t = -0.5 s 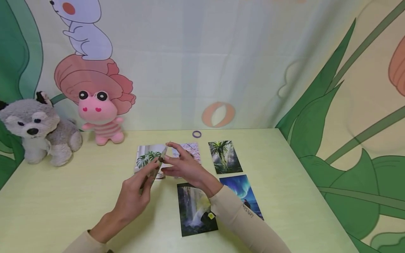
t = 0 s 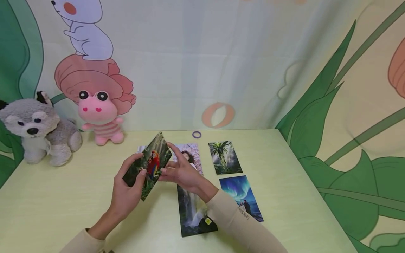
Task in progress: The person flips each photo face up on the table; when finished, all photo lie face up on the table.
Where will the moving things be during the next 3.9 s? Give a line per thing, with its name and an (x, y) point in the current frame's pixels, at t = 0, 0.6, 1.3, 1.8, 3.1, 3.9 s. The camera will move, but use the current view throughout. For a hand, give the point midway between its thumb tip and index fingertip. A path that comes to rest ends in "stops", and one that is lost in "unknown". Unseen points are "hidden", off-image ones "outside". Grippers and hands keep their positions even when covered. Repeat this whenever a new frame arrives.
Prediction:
parrot photo: (148, 166) (152, 169) (148, 183) (146, 190) (148, 214) (145, 214)
left hand: (150, 160) (147, 156) (151, 157) (147, 164) (147, 187) (147, 190)
right hand: (168, 153) (170, 154) (164, 162) (163, 168) (163, 203) (161, 207)

